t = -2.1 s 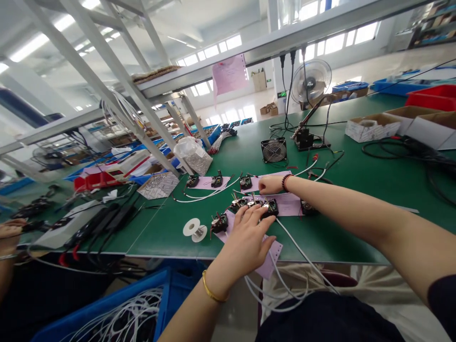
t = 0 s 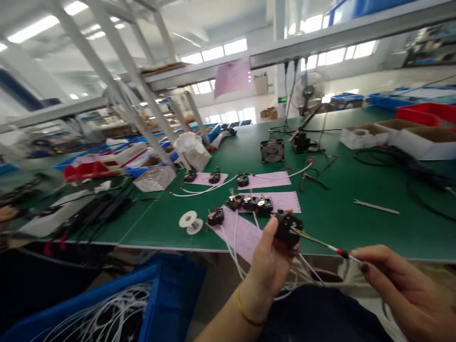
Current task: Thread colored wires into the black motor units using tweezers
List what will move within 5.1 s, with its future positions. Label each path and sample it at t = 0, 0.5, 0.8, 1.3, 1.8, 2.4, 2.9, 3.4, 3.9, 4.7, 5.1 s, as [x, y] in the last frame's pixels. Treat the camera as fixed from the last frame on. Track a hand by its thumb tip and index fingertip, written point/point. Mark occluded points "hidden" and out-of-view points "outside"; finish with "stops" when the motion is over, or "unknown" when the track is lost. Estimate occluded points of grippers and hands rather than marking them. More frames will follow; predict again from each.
black motor unit: [288, 231] [296, 228] [298, 225] [296, 227] [312, 236] [317, 239] [313, 238] [317, 241] [312, 235] [307, 238] [304, 245]
white cable with colored wires: hidden [371, 256] [368, 256] [365, 252] [365, 253] [366, 252] [359, 247] [353, 247] [350, 239] [330, 259] [329, 265]
left hand: [278, 218]/[290, 212] [283, 219]/[292, 213] [286, 218]/[294, 212] [286, 222]/[291, 214] [312, 240]/[299, 219] [316, 244]/[310, 226] [311, 243]/[306, 226] [312, 248]/[308, 223] [306, 241]/[302, 222] [301, 252]/[308, 227] [302, 272]/[320, 245]

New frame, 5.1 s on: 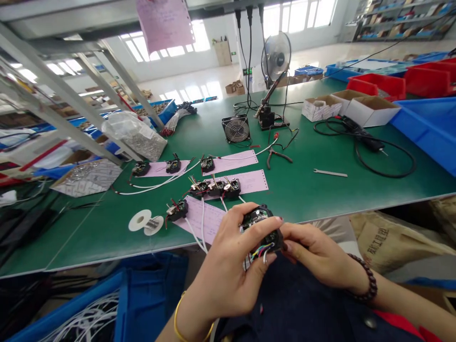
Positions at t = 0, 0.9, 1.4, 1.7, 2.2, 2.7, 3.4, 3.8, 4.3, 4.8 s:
black motor unit: [261, 231] [253, 213] [252, 179] [247, 182] stops
black motor unit: [207, 164] [207, 164] [207, 164] [206, 163] [197, 141] [224, 216] [236, 212] [254, 222] stops
white cable with colored wires: [285, 247] [276, 238] [288, 222] [272, 201] stops
white cable with colored wires: [248, 157] [248, 157] [248, 157] [248, 157] [245, 152] [285, 225] [283, 224] [286, 229] [280, 227] [272, 240]
left hand: [265, 254]/[279, 224] [258, 224]/[266, 194] [250, 186]/[254, 170] [212, 165]/[211, 158] [200, 142]/[199, 132] [208, 211]/[227, 198] [242, 216]/[226, 194] [252, 223]/[252, 208] [256, 222]/[253, 207] [254, 230]/[250, 207]
right hand: [279, 243]/[276, 258] [283, 246]/[273, 243] [300, 205]/[299, 212] [267, 163]/[271, 166] [213, 147]/[215, 139] [288, 229]/[277, 230] [280, 225]/[272, 227] [269, 226]/[266, 223] [272, 222]/[268, 226] [263, 222]/[265, 236]

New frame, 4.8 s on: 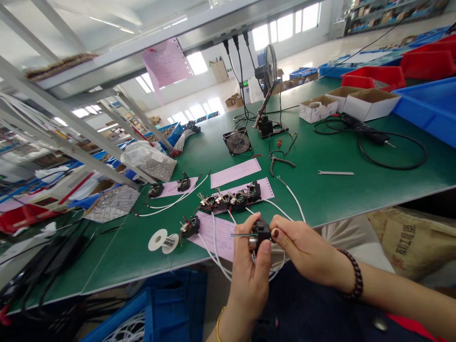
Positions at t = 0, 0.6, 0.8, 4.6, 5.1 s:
black motor unit: [260, 234] [263, 238] [256, 240] [227, 172] [227, 172]
black motor unit: [183, 183] [183, 183] [183, 183] [191, 184] [242, 226]
white cable with colored wires: [283, 249] [281, 257] [280, 257] [282, 168] [282, 168]
white cable with colored wires: [173, 204] [173, 204] [173, 204] [314, 241] [302, 229]
left hand: [263, 241]/[257, 218] [267, 248]/[263, 219] [266, 255]/[266, 224] [178, 179]/[196, 171] [228, 217]/[248, 206]
right hand: [270, 231]/[274, 245] [272, 235]/[282, 258] [278, 248]/[270, 258] [304, 244]/[298, 245] [288, 229]/[285, 230]

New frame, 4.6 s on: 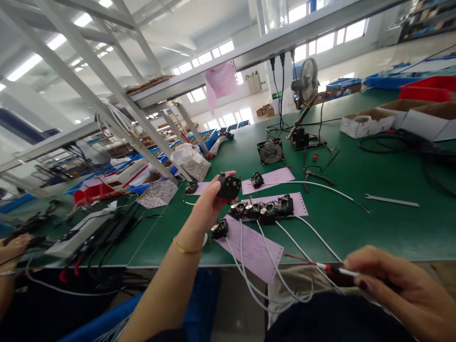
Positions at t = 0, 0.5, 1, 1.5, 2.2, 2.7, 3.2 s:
black motor unit: [228, 186] [280, 238] [284, 235] [300, 246] [298, 245] [303, 248] [304, 254]
white cable with colored wires: [360, 276] [349, 257] [342, 255] [342, 256] [330, 265] [331, 262] [331, 282]
left hand: [220, 180]/[233, 175] [267, 227]/[285, 220] [289, 240]/[281, 217] [298, 250]/[295, 228] [300, 251]/[294, 227] [305, 254]/[299, 230] [307, 267]/[301, 229]
right hand: [353, 278]/[343, 277] [333, 255]/[331, 256] [328, 252]/[324, 257] [322, 251]/[319, 256] [314, 243]/[316, 255] [325, 253]/[315, 259] [324, 253]/[320, 283]

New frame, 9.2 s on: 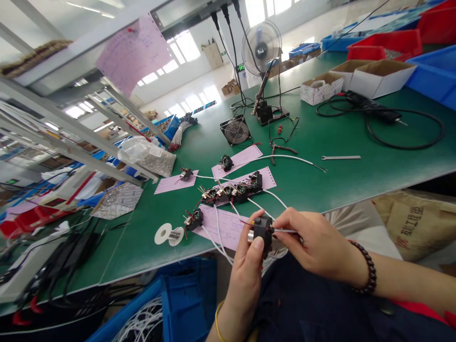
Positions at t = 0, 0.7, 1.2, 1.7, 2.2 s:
white cable with colored wires: [289, 231] [283, 233] [281, 251] stops
left hand: [258, 236]/[258, 215] [258, 242]/[253, 219] [264, 241]/[256, 218] [266, 241]/[258, 216] [264, 260]/[267, 226]
right hand: [278, 229]/[277, 235] [274, 234]/[270, 237] [267, 224]/[281, 246] [267, 226]/[280, 246] [275, 248]/[265, 260]

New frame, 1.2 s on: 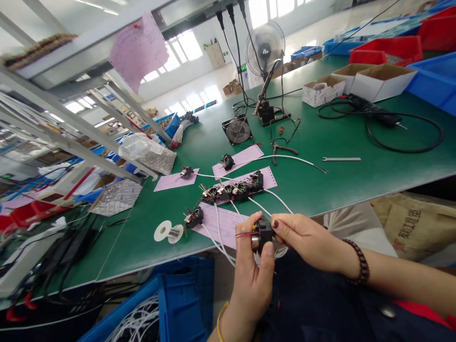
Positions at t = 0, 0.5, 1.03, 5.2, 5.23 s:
black motor unit: [262, 235] [262, 233] [251, 241] [167, 178] [167, 178]
white cable with colored wires: [221, 178] [221, 178] [221, 178] [199, 174] [196, 173]
white cable with colored wires: [282, 249] [281, 247] [246, 260] [136, 200] [136, 200]
left hand: [266, 239]/[257, 217] [267, 239]/[259, 214] [265, 257]/[269, 224] [202, 190]/[198, 189] [199, 190]/[195, 190]
right hand: [269, 221]/[282, 244] [268, 224]/[281, 245] [276, 246]/[266, 257] [315, 210]/[305, 211] [315, 210]/[305, 211]

